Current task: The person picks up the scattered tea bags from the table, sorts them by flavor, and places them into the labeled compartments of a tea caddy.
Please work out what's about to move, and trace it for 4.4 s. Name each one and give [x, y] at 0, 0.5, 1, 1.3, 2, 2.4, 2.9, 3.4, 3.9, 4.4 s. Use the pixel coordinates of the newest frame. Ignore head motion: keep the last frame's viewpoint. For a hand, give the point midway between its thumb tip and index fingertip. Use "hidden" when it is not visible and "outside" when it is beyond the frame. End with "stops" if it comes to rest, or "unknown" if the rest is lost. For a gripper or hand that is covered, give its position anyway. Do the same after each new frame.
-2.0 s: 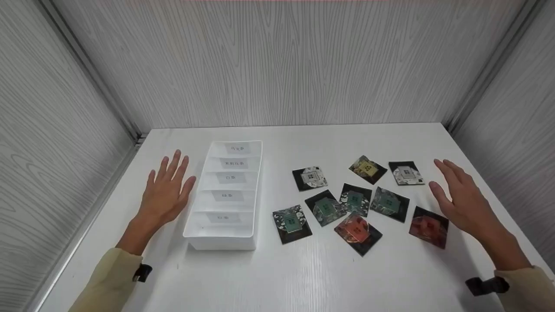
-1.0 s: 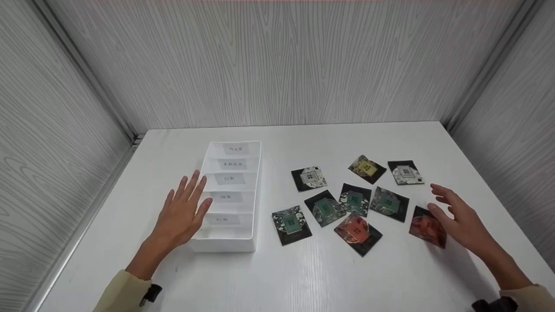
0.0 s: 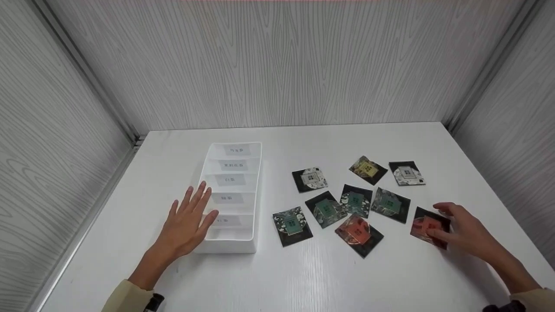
red and black tea bag: [430, 228] [430, 229] [432, 228] [435, 228] [439, 227] [441, 227] [441, 218] [436, 213] [432, 210] [428, 206]
right hand: [426, 214] [424, 217] [425, 217] [426, 216] [432, 216] [433, 219] [433, 207] [432, 205] [426, 198] [421, 190]

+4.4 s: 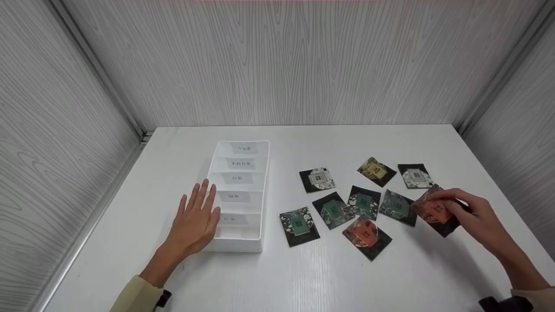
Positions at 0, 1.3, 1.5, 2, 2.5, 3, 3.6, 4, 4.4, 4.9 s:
red and black tea bag: [440, 211] [403, 183] [400, 182] [379, 180] [354, 179] [335, 179] [306, 184] [286, 189] [269, 194] [252, 202]
right hand: [433, 193] [405, 176] [400, 176] [381, 172] [355, 170] [337, 170] [308, 174] [288, 179] [272, 184] [255, 193]

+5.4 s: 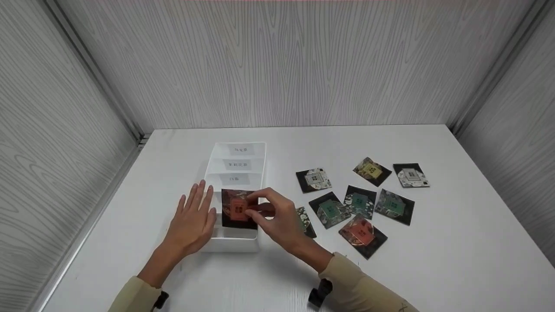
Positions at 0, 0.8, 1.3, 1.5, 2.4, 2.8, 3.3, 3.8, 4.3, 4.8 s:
red and black tea bag: [239, 209] [234, 236] stops
right hand: [243, 201] [249, 206] [266, 208] [275, 208] [317, 195] [335, 186] [349, 177] [367, 170] [381, 171] [384, 186]

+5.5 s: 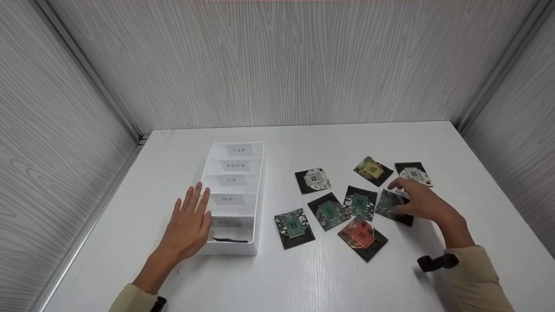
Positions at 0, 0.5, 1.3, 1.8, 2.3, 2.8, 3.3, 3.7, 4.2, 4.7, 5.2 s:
green and black tea bag: [395, 207] [395, 207] [401, 197] [402, 186] [398, 178] [393, 175] [384, 174] [369, 171] [347, 166] [327, 170] [309, 171]
right hand: [385, 195] [385, 198] [388, 184] [390, 173] [392, 165] [389, 164] [383, 162] [368, 158] [345, 154] [326, 157] [307, 157]

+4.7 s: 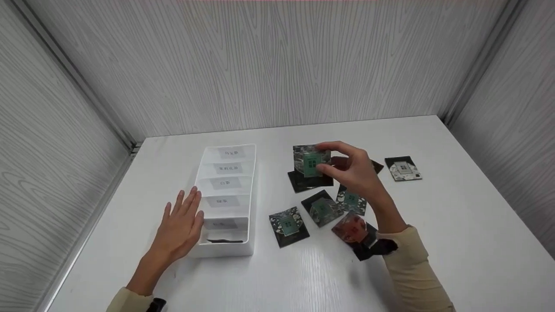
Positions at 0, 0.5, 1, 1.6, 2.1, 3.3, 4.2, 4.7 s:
green and black tea bag: [313, 166] [296, 167] [269, 170] [251, 177] [237, 186] [230, 206] stops
right hand: [314, 154] [296, 156] [272, 159] [254, 168] [241, 177] [237, 187] [254, 189] [273, 196]

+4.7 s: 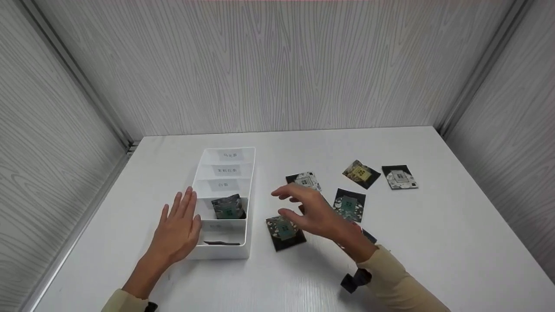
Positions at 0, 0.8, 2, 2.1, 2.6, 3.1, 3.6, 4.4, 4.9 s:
red and black tea bag: [365, 236] [365, 236] [348, 237] [348, 236] [347, 233] [350, 225] [351, 213] [338, 189] [327, 174]
right hand: [272, 199] [308, 217] [340, 227] [341, 228] [340, 226] [344, 216] [348, 205] [335, 182] [326, 168]

